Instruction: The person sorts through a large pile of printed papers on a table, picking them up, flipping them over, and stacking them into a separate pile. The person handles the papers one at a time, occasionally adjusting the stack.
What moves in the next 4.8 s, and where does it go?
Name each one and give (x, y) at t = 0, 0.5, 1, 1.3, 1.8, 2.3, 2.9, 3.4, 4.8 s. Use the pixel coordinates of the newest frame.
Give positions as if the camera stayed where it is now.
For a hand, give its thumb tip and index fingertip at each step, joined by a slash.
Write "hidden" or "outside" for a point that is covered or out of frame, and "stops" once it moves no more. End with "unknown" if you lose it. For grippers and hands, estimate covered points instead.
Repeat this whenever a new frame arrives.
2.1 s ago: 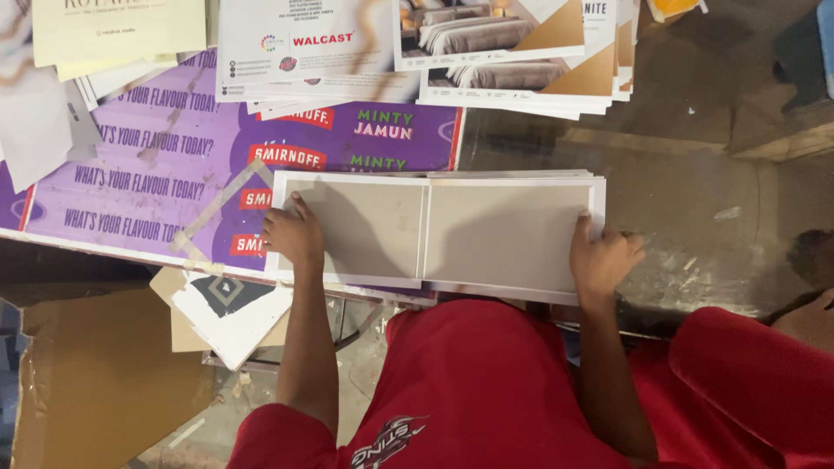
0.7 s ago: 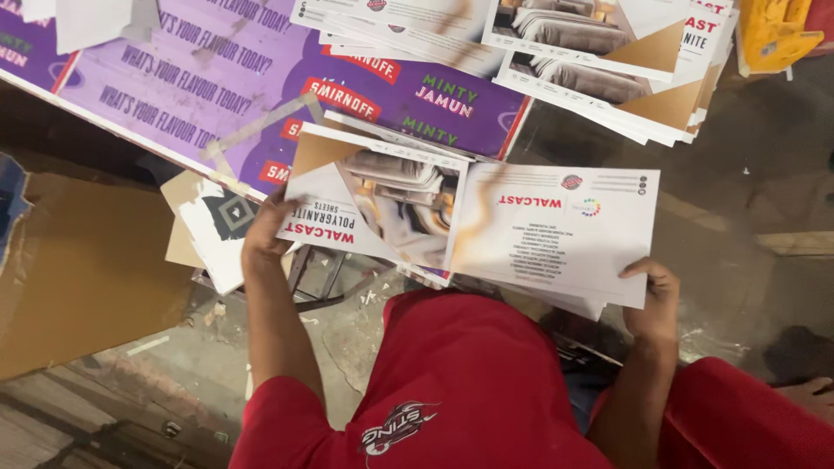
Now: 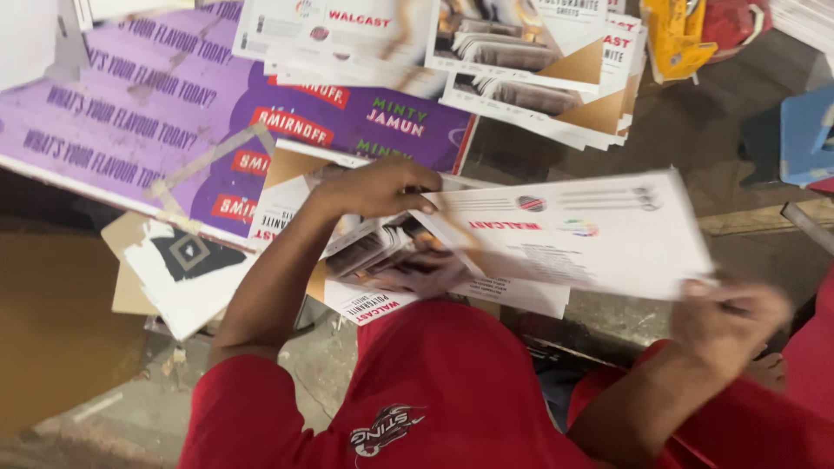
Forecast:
Walcast printed cover sheet: (476, 244) (425, 16) (410, 36) (410, 36) (410, 36) (410, 36) (410, 36) (410, 36) hidden
Walcast printed cover sheet: (407, 234) (407, 234) (416, 230) (415, 233) (417, 232) (422, 236) (417, 237) (408, 233) (412, 32)
left hand: (434, 204)/(438, 187) (383, 32)/(380, 33) (321, 154)/(268, 151) (302, 168)/(263, 172) (286, 158)/(263, 170) (289, 164)/(262, 169) (271, 168)/(255, 171) (206, 177)/(227, 203) (373, 21)/(379, 34)
right hand: (698, 284)/(707, 284) (547, 244)/(570, 248) (547, 239)/(567, 248) (552, 220)/(561, 242) (560, 223)/(571, 246) (599, 260)/(573, 258) (550, 266)/(518, 275) (614, 294)/(544, 273) (511, 260)/(548, 246)

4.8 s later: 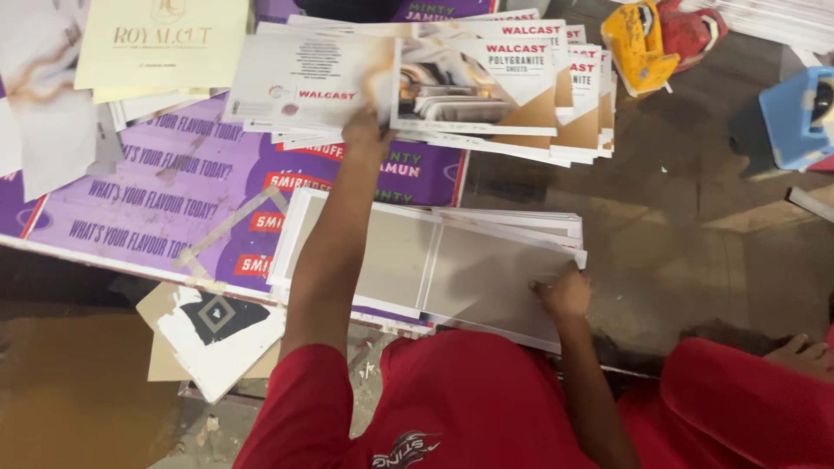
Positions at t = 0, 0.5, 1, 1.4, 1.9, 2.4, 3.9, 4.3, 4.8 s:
Walcast printed cover sheet: (430, 267) (426, 275) (433, 277) (407, 317) (446, 293) (499, 194) (387, 82) (387, 82) hidden
Walcast printed cover sheet: hidden hidden hidden (432, 228) (432, 228) (432, 228) (442, 270) (455, 255) (446, 82)
left hand: (363, 81)/(371, 91) (320, 227)/(283, 228) (300, 222)/(284, 239) (176, 275)/(219, 268) (318, 279)/(304, 245) (422, 171)/(424, 165) (315, 223)/(283, 227) (289, 221)/(270, 209) (309, 52)/(257, 16)
right hand: (529, 282)/(564, 264) (531, 294)/(586, 286) (591, 294)/(584, 284) (586, 332)/(587, 324) (634, 274)/(634, 275) (668, 203)/(675, 177) (551, 290)/(593, 263) (572, 281)/(594, 268) (590, 129)/(614, 103)

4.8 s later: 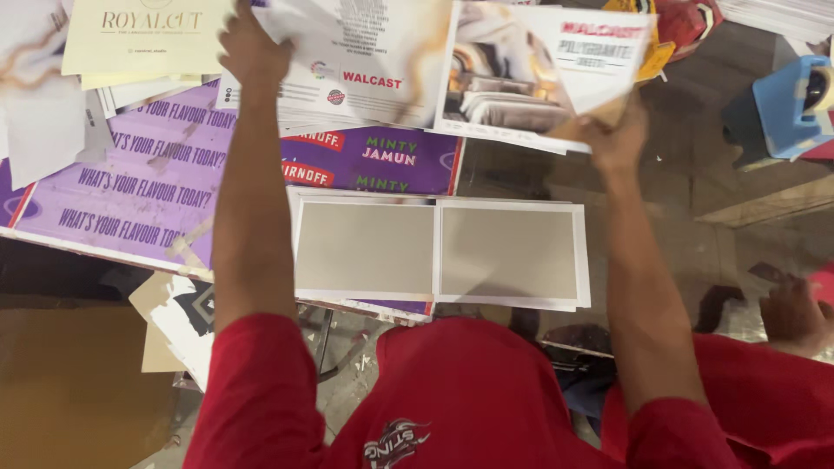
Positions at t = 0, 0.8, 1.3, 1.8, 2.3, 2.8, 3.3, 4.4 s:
Walcast printed cover sheet: (437, 250) (423, 262) (424, 269) (427, 295) (441, 265) (436, 73) (434, 86) hidden
Walcast printed cover sheet: hidden hidden (419, 199) (419, 199) (419, 199) (419, 199) (422, 222) (446, 70)
left hand: (305, 35)/outside (308, 217)/(270, 226) (251, 218)/(252, 228) (213, 250)/(226, 262) (247, 254)/(251, 245) (305, 92)/(277, 54) (287, 233)/(265, 239) unknown
right hand: (586, 117)/(610, 92) (538, 249)/(565, 248) (570, 247)/(590, 257) (640, 288)/(615, 280) (649, 286)/(649, 272) (561, 118)/(573, 94) (535, 217)/(561, 208) (585, 102)/(612, 77)

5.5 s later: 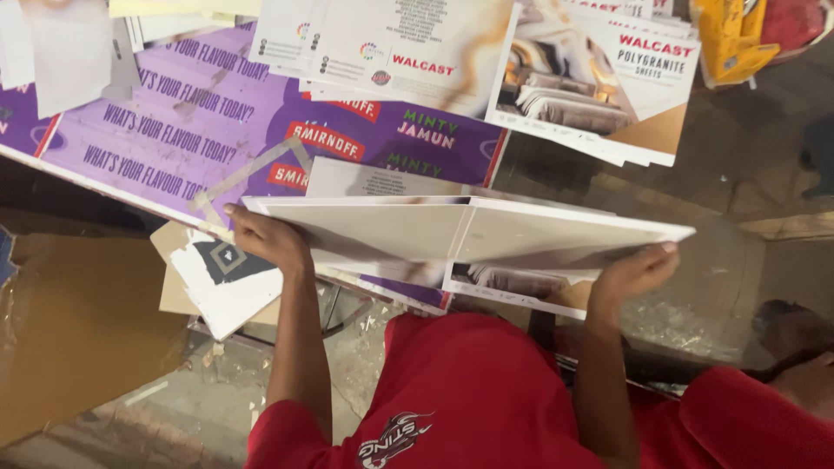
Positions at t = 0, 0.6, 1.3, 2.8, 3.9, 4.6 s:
Walcast printed cover sheet: (459, 237) (445, 246) (446, 256) (497, 57) (498, 64) (498, 64)
Walcast printed cover sheet: hidden hidden hidden (441, 249) (449, 238) (488, 265)
left hand: (232, 200)/(271, 215) (332, 192)/(307, 195) (310, 189)/(282, 204) (322, 51)/(295, 18) (281, 235)/(277, 213) (469, 245)/(482, 216)
right hand: (665, 240)/(653, 231) (569, 234)/(606, 237) (575, 245)/(621, 252) (640, 143)/(659, 122) (614, 276)/(618, 255) (777, 332)/(794, 329)

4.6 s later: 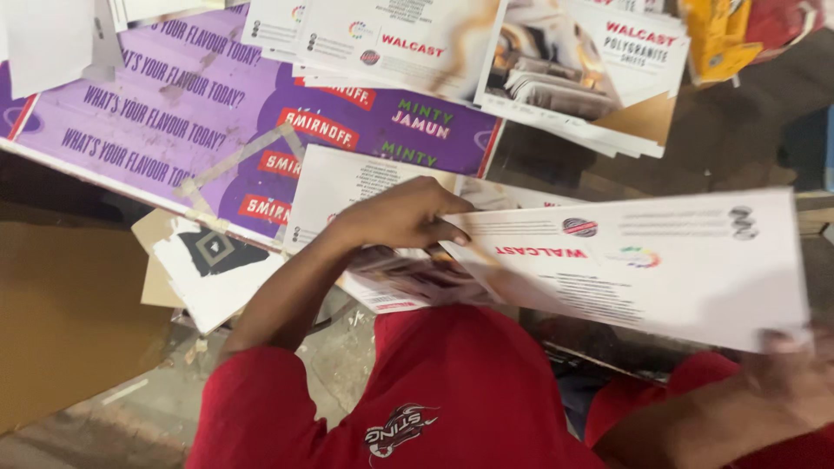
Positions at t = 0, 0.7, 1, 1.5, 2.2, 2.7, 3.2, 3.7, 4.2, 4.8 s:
Walcast printed cover sheet: (476, 254) (460, 39) (466, 32) (463, 52) hidden hidden hidden hidden hidden hidden
Walcast printed cover sheet: (443, 208) (443, 208) (450, 230) (448, 232) (515, 52) (500, 50) stops
left hand: (458, 233)/(471, 205) (418, 47)/(416, 42) (443, 81)/(431, 100) (316, 196)/(282, 198) outside (312, 127)/(273, 110) (321, 177)/(286, 178) (329, 176)/(304, 184) (324, 171)/(304, 186) (315, 169)/(296, 180)
right hand: (748, 317)/(764, 314) (545, 262)/(605, 245) (547, 261)/(599, 246) (569, 266)/(602, 260) (694, 122)/(730, 99) (594, 219)/(617, 216) (564, 231)/(582, 237) (581, 236)/(613, 246) (596, 233)/(608, 249) (604, 235)/(611, 251)

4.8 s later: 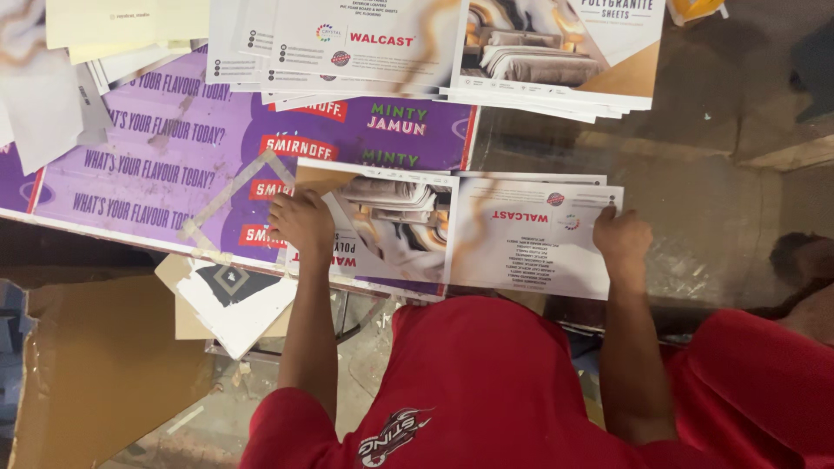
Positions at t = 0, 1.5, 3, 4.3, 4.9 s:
Walcast printed cover sheet: (452, 231) (518, 116) (411, 41) hidden hidden
Walcast printed cover sheet: hidden (449, 238) (441, 272) (449, 40) (449, 40)
left hand: (304, 186)/(290, 199) (425, 125)/(428, 124) (249, 227)/(268, 209) (297, 105)/(249, 94) (328, 186)/(288, 200)
right hand: (611, 200)/(622, 215) outside (665, 235)/(640, 223) (630, 127)/(666, 114) (588, 191)/(621, 200)

